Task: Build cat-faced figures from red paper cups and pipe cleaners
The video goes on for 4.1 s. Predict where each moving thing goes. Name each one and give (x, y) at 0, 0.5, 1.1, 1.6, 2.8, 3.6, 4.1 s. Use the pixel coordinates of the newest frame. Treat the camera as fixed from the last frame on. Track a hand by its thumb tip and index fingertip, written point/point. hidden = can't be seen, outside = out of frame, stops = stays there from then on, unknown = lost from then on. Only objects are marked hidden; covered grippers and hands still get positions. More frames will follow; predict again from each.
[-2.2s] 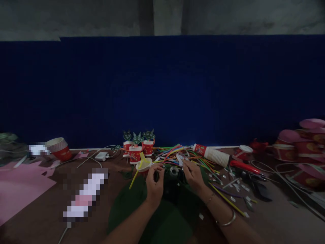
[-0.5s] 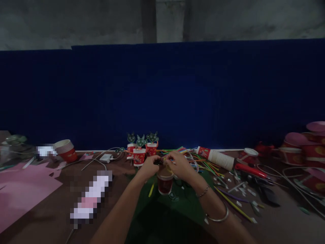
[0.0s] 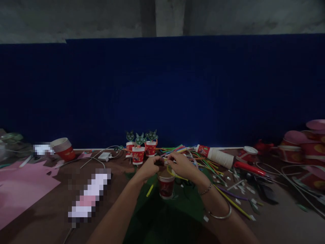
red paper cup with yellow strips: (166, 185) (167, 185) (168, 182) (167, 184) (158, 182) (150, 180) (159, 181)
left hand: (166, 170)/(166, 165) (169, 169)/(166, 164) (166, 169)/(167, 163) (168, 172)/(166, 168) (164, 164)/(161, 165) (154, 162)/(152, 160) (162, 164)/(160, 165)
right hand: (169, 160)/(169, 163) (169, 160)/(170, 163) (167, 161)/(170, 159) (166, 165)/(169, 165) (187, 158)/(186, 160) (184, 163)/(183, 162) (184, 159)/(188, 155)

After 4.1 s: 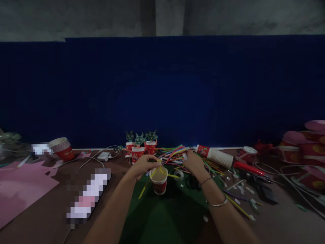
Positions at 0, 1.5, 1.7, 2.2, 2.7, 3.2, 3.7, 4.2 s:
red paper cup with yellow strips: (159, 181) (163, 184) (161, 184) (161, 185) (167, 184) (166, 186) (165, 178) (165, 175)
white glue stick: (185, 157) (171, 158) stops
left hand: (162, 164)/(160, 165) (162, 166)/(163, 164) (162, 166)/(164, 164) (161, 166)/(163, 165) (164, 163)/(165, 163) (164, 163)/(166, 164) (163, 163)/(164, 160) (162, 163)/(165, 162)
right hand: (184, 159)/(188, 155) (168, 163)/(168, 166) (168, 164)/(168, 167) (169, 164)/(168, 168) (168, 162)/(166, 161) (168, 163)/(167, 163) (168, 159)/(169, 162) (168, 160)/(169, 165)

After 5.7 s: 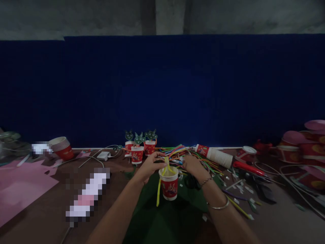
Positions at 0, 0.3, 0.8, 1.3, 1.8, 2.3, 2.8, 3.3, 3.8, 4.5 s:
red paper cup with yellow strips: (170, 184) (170, 186) (166, 171) (167, 181) (166, 186) (168, 185) (167, 186) (168, 185) stops
dark green cat face cutout: hidden hidden hidden (174, 150) (170, 157) stops
left hand: (167, 164)/(165, 157) (169, 168)/(167, 157) (164, 165)/(166, 150) (168, 163)/(165, 159) (171, 168)/(169, 162) (170, 167)/(171, 159) (171, 167)/(172, 158) (169, 159)/(167, 159) (168, 157)/(164, 162) (171, 160)/(168, 160)
right hand: (184, 162)/(183, 162) (172, 152)/(170, 157) (165, 160)/(167, 165) (179, 148)/(181, 149) (174, 153)/(172, 151) (172, 154)/(172, 152) (172, 154)/(172, 152) (169, 157)/(170, 155) (168, 165)/(166, 163) (169, 164)/(168, 164)

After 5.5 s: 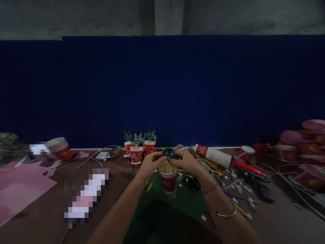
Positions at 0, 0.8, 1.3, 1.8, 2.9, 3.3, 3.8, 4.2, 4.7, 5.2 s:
red paper cup with yellow strips: (169, 180) (172, 165) (171, 168) (173, 171) (170, 175) (166, 180) (170, 183) (171, 186) (173, 180) (176, 180)
dark green cat face cutout: (169, 153) (177, 142) (173, 147) (169, 154) (168, 157) (167, 157) (169, 160) (169, 161) (167, 157) (166, 157)
left hand: (167, 156)/(166, 154) (162, 153)/(163, 153) (162, 152)/(165, 151) (164, 158)/(169, 155) (165, 156)/(167, 159) (163, 157)/(166, 159) (168, 159)/(169, 162) (169, 161)/(167, 165) (169, 165)/(167, 160) (170, 164)/(167, 158)
right hand: (170, 161)/(168, 162) (175, 147)/(174, 149) (172, 153)/(168, 148) (170, 159)/(166, 157) (174, 156)/(170, 156) (173, 162)/(174, 168) (172, 160)/(179, 166) (172, 162)/(180, 166) (171, 158)/(172, 162) (171, 159)/(172, 160)

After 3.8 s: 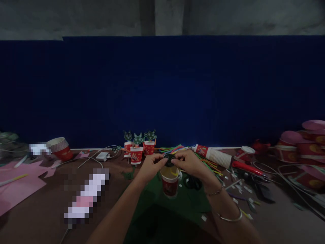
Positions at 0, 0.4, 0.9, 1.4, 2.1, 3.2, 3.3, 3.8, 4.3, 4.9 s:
red paper cup with yellow strips: (170, 183) (172, 186) (173, 180) (176, 180) (177, 180) (173, 184) (170, 187) (152, 203) (146, 195) (146, 195)
dark green cat face cutout: (169, 160) (169, 161) (167, 157) (167, 157) (168, 157) (168, 159) (166, 161) (160, 177) (152, 174) (152, 174)
black-handled scissors: (193, 183) (193, 183) (193, 183) (193, 183) (193, 183) (193, 183) (193, 183) hidden hidden (198, 173)
left hand: (169, 160)/(169, 162) (169, 161)/(167, 165) (169, 165)/(168, 160) (170, 164)/(167, 158) (172, 164)/(169, 160) (168, 158)/(168, 159) (168, 159)/(165, 162) (157, 175)/(153, 174) (178, 180)/(172, 168) (173, 179)/(175, 174)
right hand: (173, 160)/(180, 167) (172, 163)/(181, 166) (171, 158)/(172, 163) (172, 159)/(172, 161) (172, 161)/(175, 164) (171, 166)/(174, 168) (170, 162)/(171, 165) (177, 198)/(175, 195) (176, 175)/(177, 176) (196, 171)/(195, 169)

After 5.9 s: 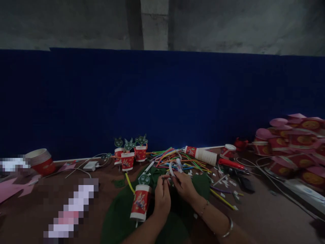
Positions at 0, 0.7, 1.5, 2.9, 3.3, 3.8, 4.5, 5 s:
right hand: (173, 178)/(170, 177) (173, 181)/(170, 181) (173, 181)/(170, 179) (173, 182)/(169, 180) (172, 183)/(169, 180) (174, 184)/(169, 181) (174, 183)/(170, 181) (173, 181)/(169, 187)

